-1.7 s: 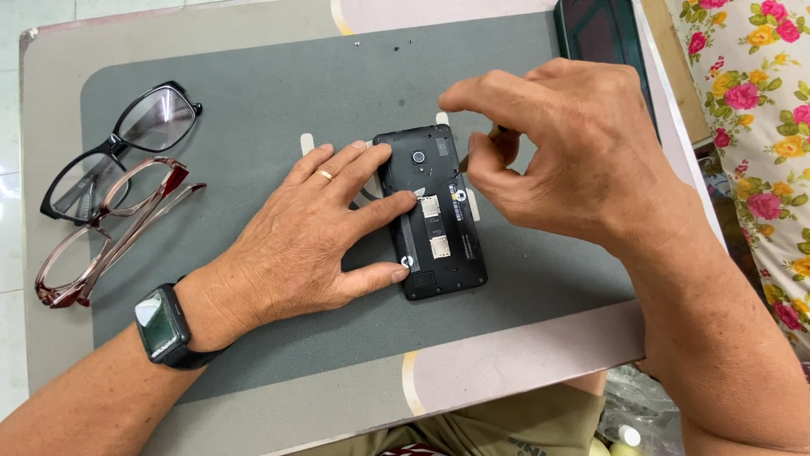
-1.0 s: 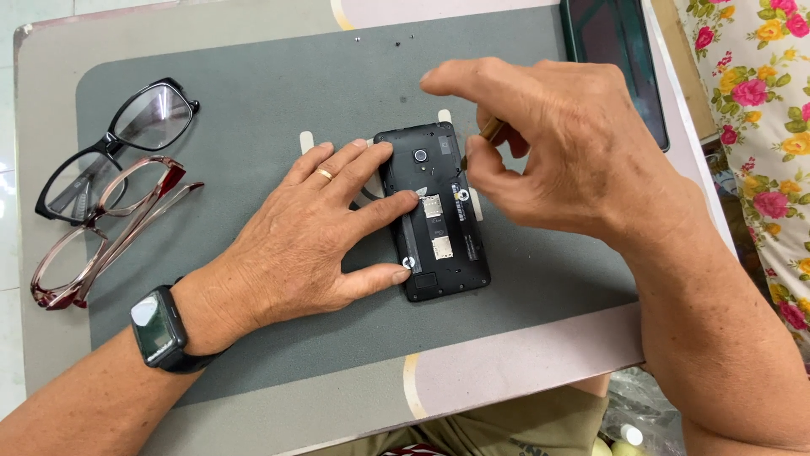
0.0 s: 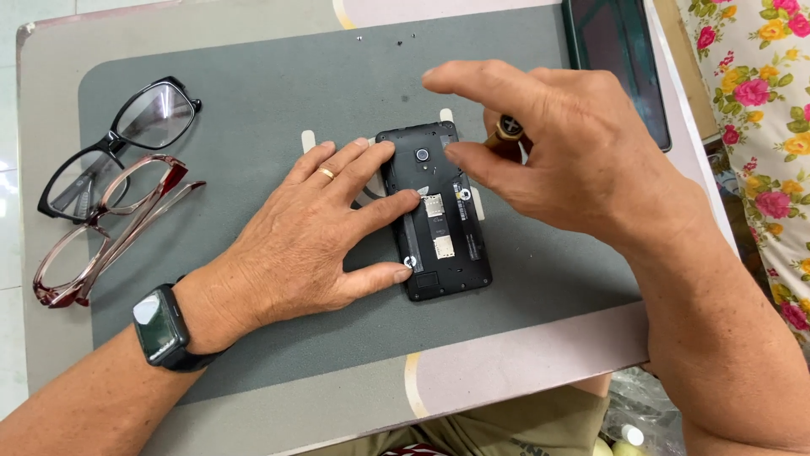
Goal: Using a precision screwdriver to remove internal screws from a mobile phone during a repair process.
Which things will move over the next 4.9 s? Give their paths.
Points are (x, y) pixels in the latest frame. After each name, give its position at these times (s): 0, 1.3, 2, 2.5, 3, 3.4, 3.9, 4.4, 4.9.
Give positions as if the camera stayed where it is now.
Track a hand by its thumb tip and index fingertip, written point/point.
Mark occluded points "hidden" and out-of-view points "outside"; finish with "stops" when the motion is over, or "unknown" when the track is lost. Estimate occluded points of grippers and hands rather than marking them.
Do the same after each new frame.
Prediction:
brass precision screwdriver: (499, 138) (503, 133) (488, 138) (489, 131) (493, 126) (496, 125) (496, 122) (499, 121) (525, 66)
tiny dark screw: hidden hidden hidden hidden hidden hidden hidden (454, 174) (455, 113)
right hand: (456, 142)/(435, 87) (466, 123)/(455, 85) (489, 130)/(457, 114) (472, 128)/(453, 107) (479, 119)/(457, 95) (485, 119)/(457, 89) (506, 123)/(461, 93) (517, 116)/(464, 84) (555, 46)/outside

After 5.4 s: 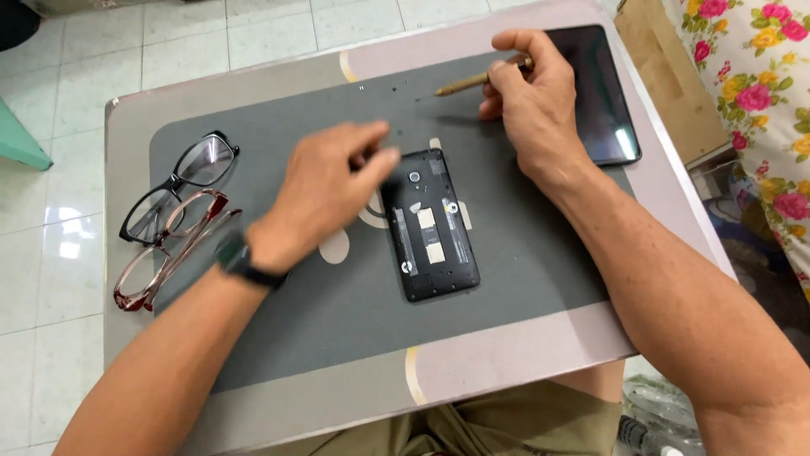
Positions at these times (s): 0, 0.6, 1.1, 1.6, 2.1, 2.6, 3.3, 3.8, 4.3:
brass precision screwdriver: (476, 80) (472, 78) (470, 79) (518, 61) (527, 79) (518, 79) (513, 83) hidden hidden
left hand: (394, 157)/(391, 132) (392, 104)/(403, 101) (415, 100)/(417, 91) (408, 97)/(401, 124) (407, 92)/(412, 89) (412, 95)/(418, 107) (368, 161)/(376, 153) (413, 272)/(406, 179) (411, 291)/(402, 192)
right hand: (498, 70)/(492, 47) (495, 65)/(486, 47) (492, 65)/(483, 48) (546, 32)/(533, 15) (520, 56)/(511, 44) (513, 72)/(502, 43) (501, 86)/(508, 52) unknown

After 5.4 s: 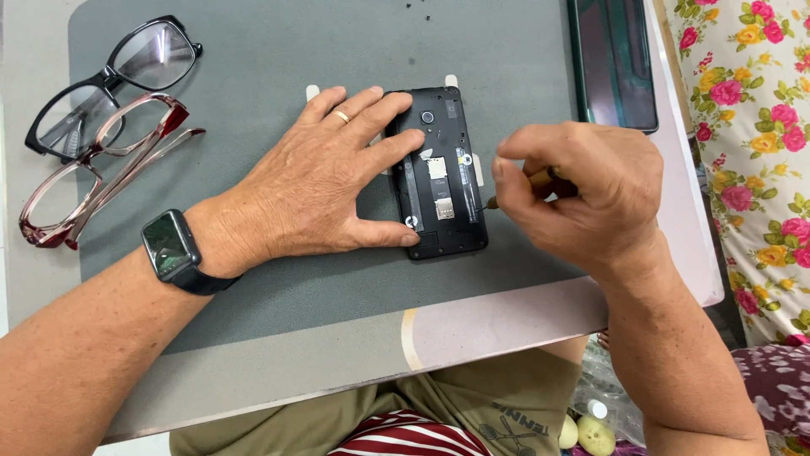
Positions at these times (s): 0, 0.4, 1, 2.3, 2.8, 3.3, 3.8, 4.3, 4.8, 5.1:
brass precision screwdriver: (532, 186) (528, 179) (528, 184) (523, 186) (523, 188) (519, 189) (524, 186) (518, 191) (509, 182) (496, 190)
left hand: (410, 244)/(419, 138) (420, 257)/(425, 146) (417, 252)/(424, 147) (417, 249)/(424, 148) (417, 250)/(424, 147) (418, 249)/(425, 147) (417, 248)/(424, 148) (416, 247)/(422, 150) (412, 236)/(421, 150) (407, 187)/(404, 142)
right hand: (507, 149)/(506, 158) (497, 160)/(506, 151) (504, 167)/(494, 158) (490, 178)/(484, 165) (503, 186)/(484, 164) (504, 183)/(481, 153) (490, 169)/(499, 169) (516, 181)/(484, 158) (514, 172)/(478, 148) (503, 164)/(486, 170)

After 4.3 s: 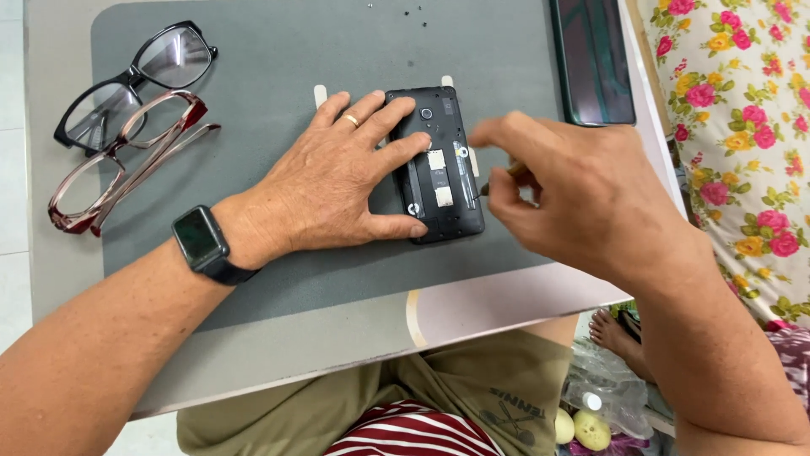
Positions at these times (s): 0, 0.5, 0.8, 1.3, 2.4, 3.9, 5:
brass precision screwdriver: (513, 174) (505, 166) (492, 175) (496, 192) (495, 184) (487, 174) (492, 170)
left hand: (419, 233)/(424, 143) (416, 222)/(422, 143) (411, 176)/(406, 136) (368, 141)/(382, 128) (360, 150)/(388, 132) (363, 155)/(390, 133) (366, 158)/(389, 135)
right hand: (511, 165)/(482, 144) (509, 157)/(476, 136) (499, 151)/(483, 157) (512, 172)/(480, 166) (507, 155)/(481, 150) (470, 134)/(476, 117) (491, 143)/(476, 110)

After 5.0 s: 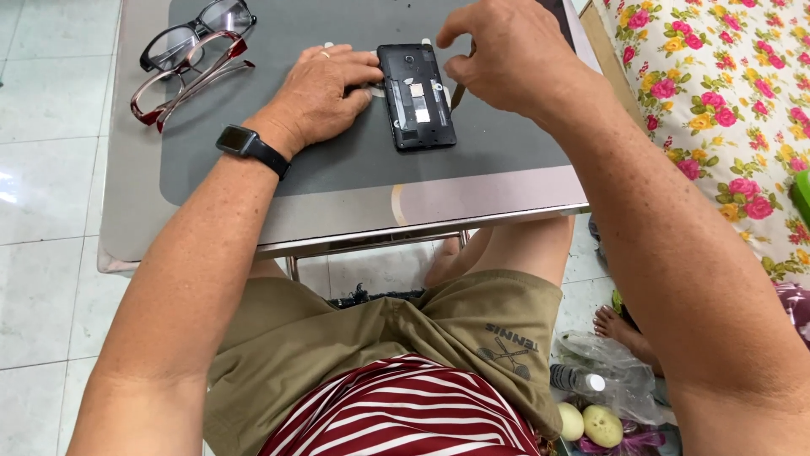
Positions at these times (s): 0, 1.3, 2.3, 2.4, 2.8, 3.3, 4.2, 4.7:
brass precision screwdriver: (459, 87) (456, 92) (457, 92) (458, 93) (462, 89) (462, 89) (477, 65) (470, 59)
left hand: (365, 93)/(383, 81) (368, 92)/(383, 80) (369, 92)/(382, 78) (369, 92)/(382, 78) (369, 92)/(382, 77) (369, 92)/(382, 78) (371, 97)/(380, 79) (427, 138)/(435, 78)
right hand: (455, 61)/(443, 40) (457, 65)/(435, 36) (464, 65)/(438, 33) (459, 61)/(442, 34) (457, 56)/(450, 36) (469, 64)/(444, 35) (455, 66)/(465, 7) (461, 73)/(448, 12)

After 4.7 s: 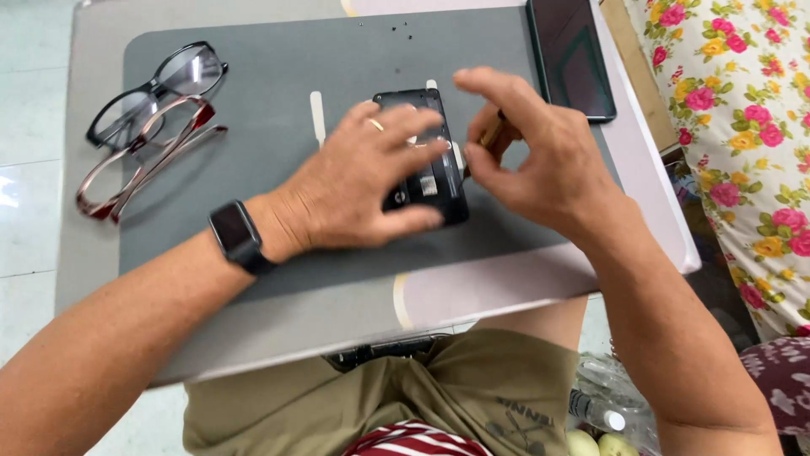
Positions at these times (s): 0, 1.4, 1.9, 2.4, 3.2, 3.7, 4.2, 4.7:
brass precision screwdriver: (490, 136) (480, 149) (485, 151) hidden hidden hidden hidden (465, 160)
left hand: (435, 220)/(445, 147) (439, 238)/(445, 172) stops
right hand: (476, 147)/(462, 84) (467, 148)/(446, 123) (454, 152)/(453, 117) (477, 130)/(444, 155) (477, 132)/(447, 146) (469, 133)/(451, 141) (474, 134)/(452, 141) (477, 125)/(470, 145)

